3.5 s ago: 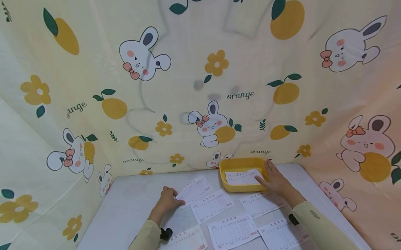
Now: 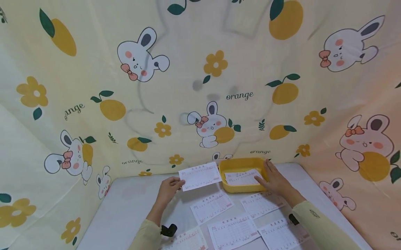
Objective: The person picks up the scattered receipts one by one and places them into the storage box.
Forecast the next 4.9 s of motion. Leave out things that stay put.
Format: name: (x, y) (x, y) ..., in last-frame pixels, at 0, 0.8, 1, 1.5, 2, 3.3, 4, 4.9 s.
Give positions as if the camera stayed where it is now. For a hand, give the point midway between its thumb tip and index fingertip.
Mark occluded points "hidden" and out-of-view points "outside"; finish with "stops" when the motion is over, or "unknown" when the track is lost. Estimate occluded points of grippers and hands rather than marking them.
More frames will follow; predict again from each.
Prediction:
white paper receipt: (200, 176) (210, 176) (213, 176) (216, 176) (219, 176) (228, 175) (233, 175) (240, 174)
left hand: (188, 181) (197, 178) (200, 177) (204, 175) (206, 174) (217, 175) (223, 176) (230, 175)

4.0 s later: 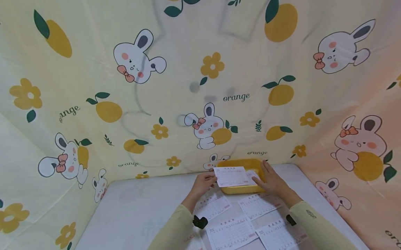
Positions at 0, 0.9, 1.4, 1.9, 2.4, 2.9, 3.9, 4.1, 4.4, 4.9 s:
white paper receipt: (231, 176) (237, 176) (238, 176) (239, 175) (237, 176) stops
left hand: (221, 177) (228, 177) (228, 178) (229, 177) (227, 177) (221, 178) (201, 193) (198, 196) (197, 200) (196, 207)

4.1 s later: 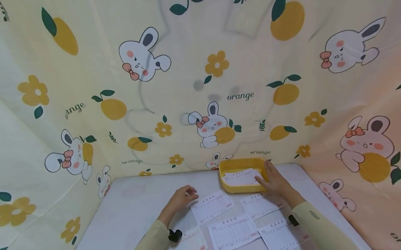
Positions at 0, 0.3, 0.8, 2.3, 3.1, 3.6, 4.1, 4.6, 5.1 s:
white paper receipt: (212, 207) (212, 207) (213, 208) (209, 206) (208, 205) (207, 204) (206, 201) (202, 197) (201, 196)
left hand: (201, 194) (199, 199) (199, 205) (198, 206) (198, 208) (197, 206) (195, 202) (190, 196) (188, 193)

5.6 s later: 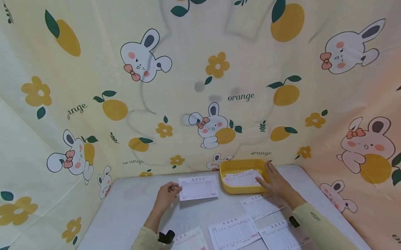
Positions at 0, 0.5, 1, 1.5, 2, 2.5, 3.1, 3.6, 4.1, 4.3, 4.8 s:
white paper receipt: (198, 188) (198, 181) (205, 181) (211, 180) (218, 180) (221, 177) (223, 176) (227, 177) (232, 178) (233, 178) (238, 177)
left hand: (185, 187) (184, 181) (190, 180) (197, 179) (204, 177) (207, 175) (209, 175) (215, 176) (220, 176) (221, 176) (226, 174)

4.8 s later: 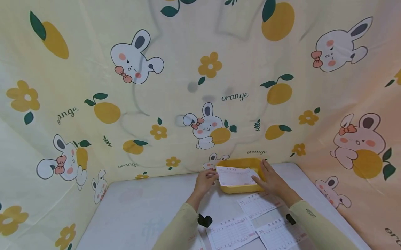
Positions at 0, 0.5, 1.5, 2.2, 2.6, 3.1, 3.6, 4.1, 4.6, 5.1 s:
left hand: (222, 174) (225, 175) (222, 178) (215, 185) (207, 190) (195, 201) (181, 214) (173, 227) (170, 237) (167, 244)

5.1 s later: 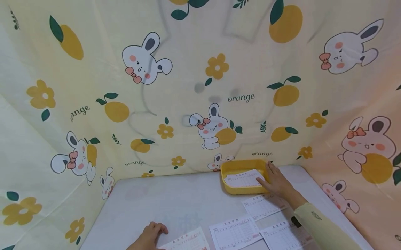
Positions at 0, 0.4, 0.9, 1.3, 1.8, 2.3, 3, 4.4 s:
off-white receipt with red print: (187, 242) (187, 242) (185, 238) (185, 236) (187, 235) (185, 233) (184, 231) (188, 205)
left hand: (172, 242) (172, 241) (172, 240) (172, 240) (171, 239) (171, 237) (171, 231) (175, 204)

